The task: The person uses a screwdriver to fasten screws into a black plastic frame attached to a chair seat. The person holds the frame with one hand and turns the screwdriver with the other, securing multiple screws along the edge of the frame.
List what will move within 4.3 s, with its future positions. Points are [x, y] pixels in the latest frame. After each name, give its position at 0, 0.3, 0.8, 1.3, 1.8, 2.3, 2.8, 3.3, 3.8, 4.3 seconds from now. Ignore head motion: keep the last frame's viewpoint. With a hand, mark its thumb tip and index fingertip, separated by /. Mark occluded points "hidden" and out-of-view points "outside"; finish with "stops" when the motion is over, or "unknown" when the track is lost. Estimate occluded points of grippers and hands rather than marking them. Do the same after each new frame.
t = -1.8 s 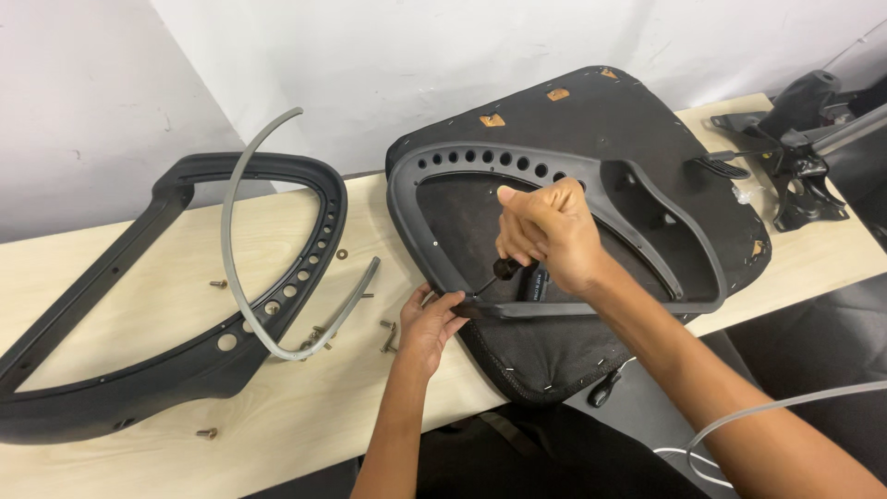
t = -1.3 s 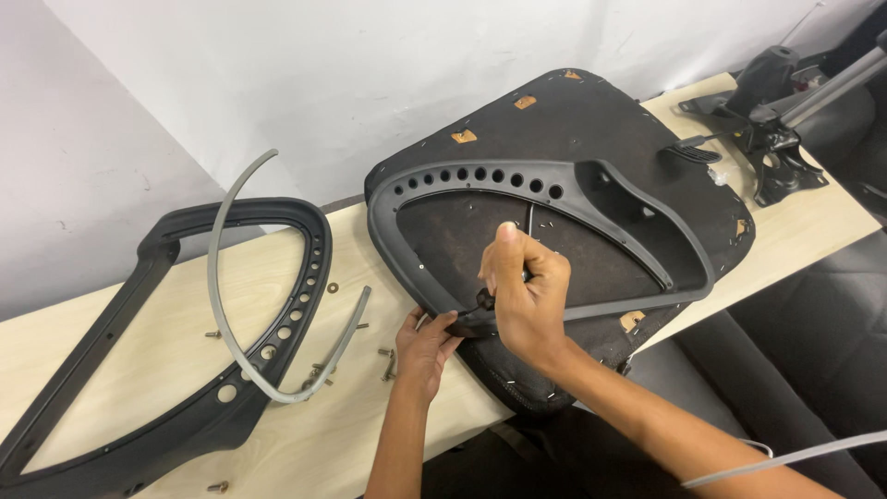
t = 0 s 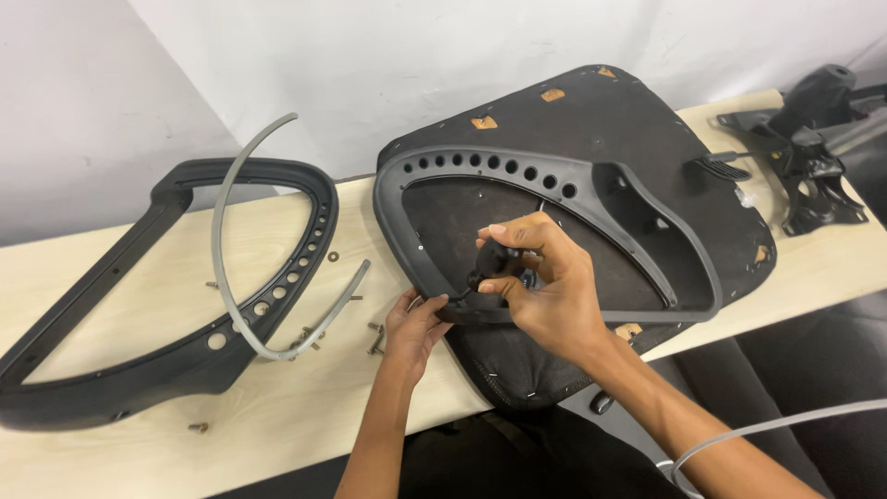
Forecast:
black-handled screwdriver: [485, 268] [501, 278] [501, 249] [497, 254] [504, 238] [485, 236] [484, 238] [491, 236] [474, 245] [473, 265]
right hand: [486, 284]/[492, 237] [480, 267]/[532, 257] [492, 266]/[507, 208] [483, 272]/[500, 223] [490, 263]/[515, 202] [460, 252]/[488, 206] [472, 260]/[488, 201] [480, 252]/[505, 195] [470, 254]/[477, 211] [461, 285]/[478, 243]

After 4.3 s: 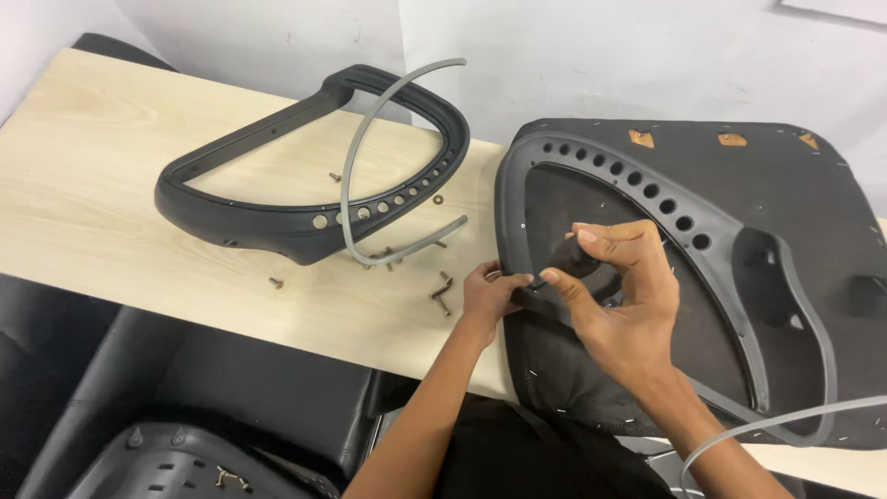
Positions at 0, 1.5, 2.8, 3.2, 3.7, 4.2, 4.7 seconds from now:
black-handled screwdriver: [570, 259] [594, 307] [606, 237] [586, 246] [583, 216] [570, 211] [554, 193]
black plastic armrest frame with holes: [689, 222] [688, 217] [688, 202] [671, 185] [662, 196] [675, 210] [674, 211]
small silver screw: hidden hidden [533, 279] [519, 265] [512, 281] stops
small silver screw: [523, 226] [523, 226] [523, 226] [523, 226] [523, 226] [523, 226] [501, 218]
left hand: [528, 277]/[509, 263] [526, 278]/[509, 265] [522, 268]/[504, 257] [512, 253]/[499, 245] [509, 263]/[501, 273] [499, 253]/[488, 258] [496, 216]/[498, 228]
right hand: [548, 273]/[585, 239] [571, 319]/[598, 306] [592, 255]/[638, 215] [567, 241]/[626, 226] [580, 215]/[638, 206] [559, 212]/[611, 196] [541, 196]/[585, 181]

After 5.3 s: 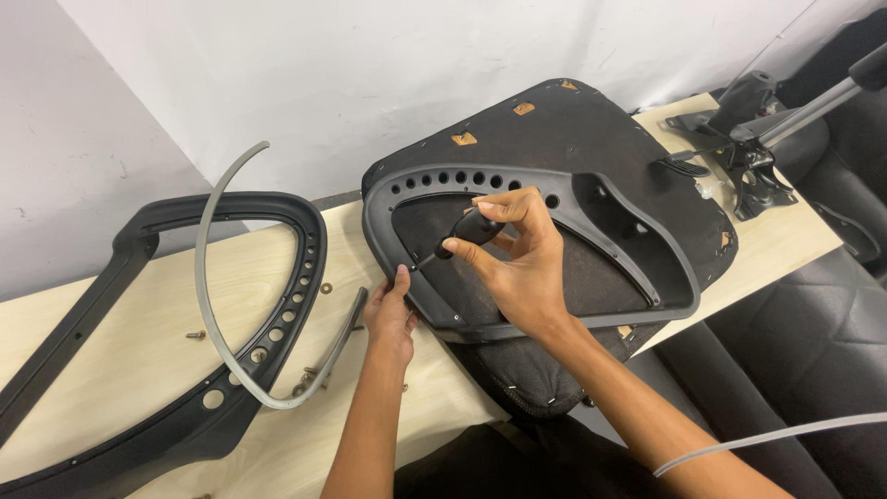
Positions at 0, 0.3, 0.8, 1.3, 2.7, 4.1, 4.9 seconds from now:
black-handled screwdriver: [463, 234] [460, 232] [480, 228] [482, 229] [469, 234] [435, 225] [439, 216]
right hand: [450, 245]/[484, 218] [445, 249]/[472, 216] [475, 224]/[512, 196] [477, 229]/[515, 203] [463, 247]/[492, 211] [418, 237]/[444, 204] [430, 228]/[444, 187]

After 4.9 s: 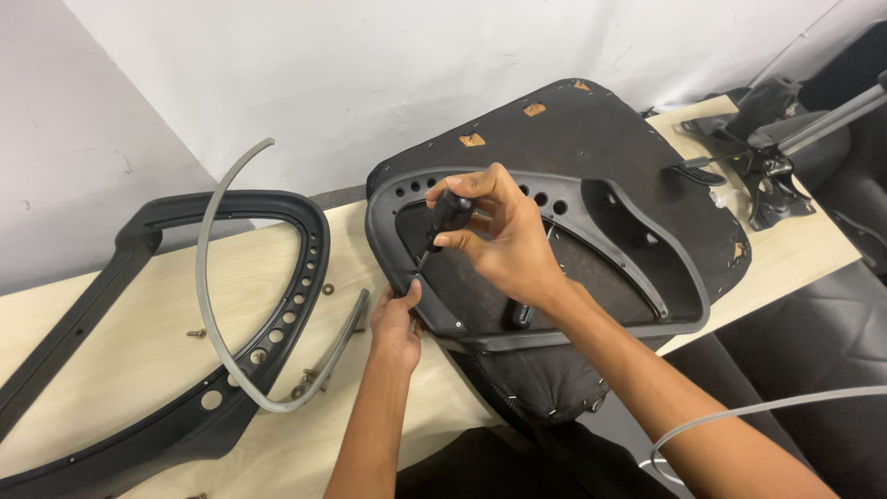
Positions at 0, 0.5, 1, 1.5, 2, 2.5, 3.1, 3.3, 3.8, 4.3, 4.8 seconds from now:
black-handled screwdriver: [443, 225] [466, 214] [443, 223] [489, 215] [661, 257] [598, 261] [594, 271] [587, 271] [596, 260] [543, 296] [527, 303]
black plastic armrest frame with holes: [545, 193] [553, 189] [546, 195] [539, 194] [560, 195] [563, 192] [558, 189] [559, 190] [559, 195] [564, 196] [557, 200]
small silver screw: hidden hidden hidden hidden hidden hidden [564, 264] [564, 264] [559, 268] [473, 245] [462, 251]
left hand: [419, 283]/[407, 274] [424, 289]/[410, 275] [430, 296]/[409, 277] [434, 301]/[416, 280] [440, 283]/[426, 269] [446, 294]/[409, 284] [443, 299]/[417, 298] [445, 302]/[421, 298] [450, 317]/[425, 311] [464, 242]/[472, 241] [462, 252]/[458, 256]
right hand: [434, 237]/[450, 196] [450, 224]/[486, 188] [431, 228]/[455, 193] [484, 210]/[526, 172] [666, 177]/[667, 179] [579, 274]/[583, 270] [565, 280]/[573, 272] [568, 282]/[570, 275] [566, 270]/[566, 268] [485, 257]/[480, 262] [468, 254]/[465, 261]

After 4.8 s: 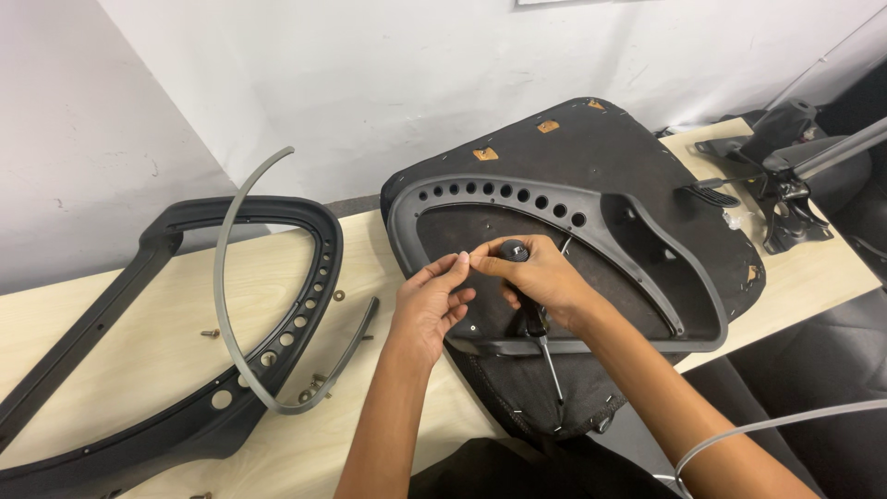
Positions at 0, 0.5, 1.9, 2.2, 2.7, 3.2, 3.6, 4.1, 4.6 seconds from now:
black-handled screwdriver: [532, 309] [535, 297] [493, 259] [480, 258] [480, 249] [432, 208] [435, 204] [476, 250] [475, 237]
black plastic armrest frame with holes: [563, 208] [558, 205] [546, 198] [546, 198] [548, 198] stops
small silver screw: [468, 256] [467, 263] [428, 209] [421, 208] hidden hidden hidden hidden [414, 217]
left hand: [468, 258]/[465, 262] [463, 261]/[448, 272] [422, 210]/[411, 226] [414, 207]/[401, 225] [412, 230]/[378, 215] [415, 235]/[384, 217] [415, 241]/[393, 218] [414, 240]/[395, 220] [417, 232]/[402, 229]
right hand: [474, 259]/[471, 266] [471, 270]/[476, 272] [431, 207]/[434, 218] [422, 206]/[441, 218] [423, 210]/[425, 211] [416, 212]/[423, 212] [418, 215]/[437, 216] [412, 217]/[434, 230] [446, 202]/[452, 181]

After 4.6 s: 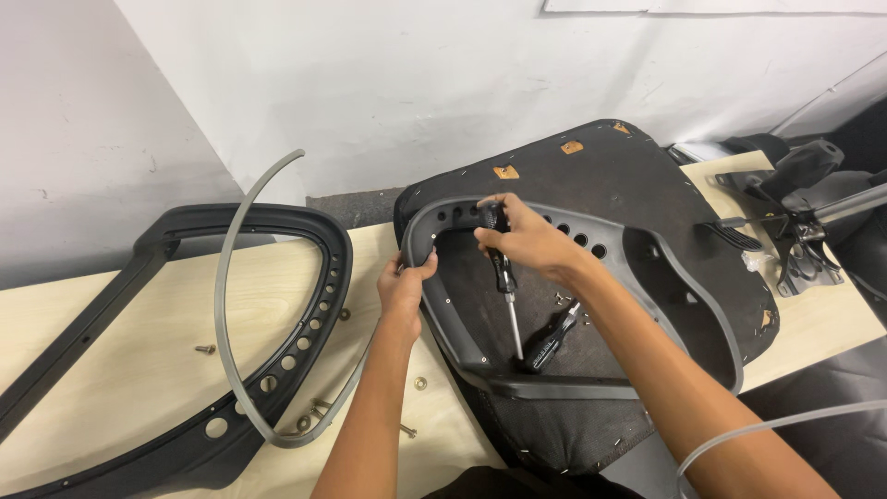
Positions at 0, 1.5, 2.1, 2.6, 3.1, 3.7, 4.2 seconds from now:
black-handled screwdriver: [503, 270] [513, 235] [503, 233] [534, 227] [537, 241] [507, 224] [485, 217]
black plastic armrest frame with holes: [585, 236] [594, 239] [591, 240] [602, 236] [605, 238] [600, 233] [614, 237]
left hand: [437, 256]/[420, 249] [443, 262]/[419, 254] [441, 264]/[416, 256] [442, 264]/[419, 255] [441, 264]/[418, 255] [427, 256]/[416, 243] [422, 240]/[412, 237]
right hand: [476, 232]/[481, 209] [501, 245]/[525, 207] [492, 245]/[503, 207] [526, 228]/[551, 198] [538, 243]/[566, 217] [499, 242]/[501, 214] [497, 222]/[487, 207]

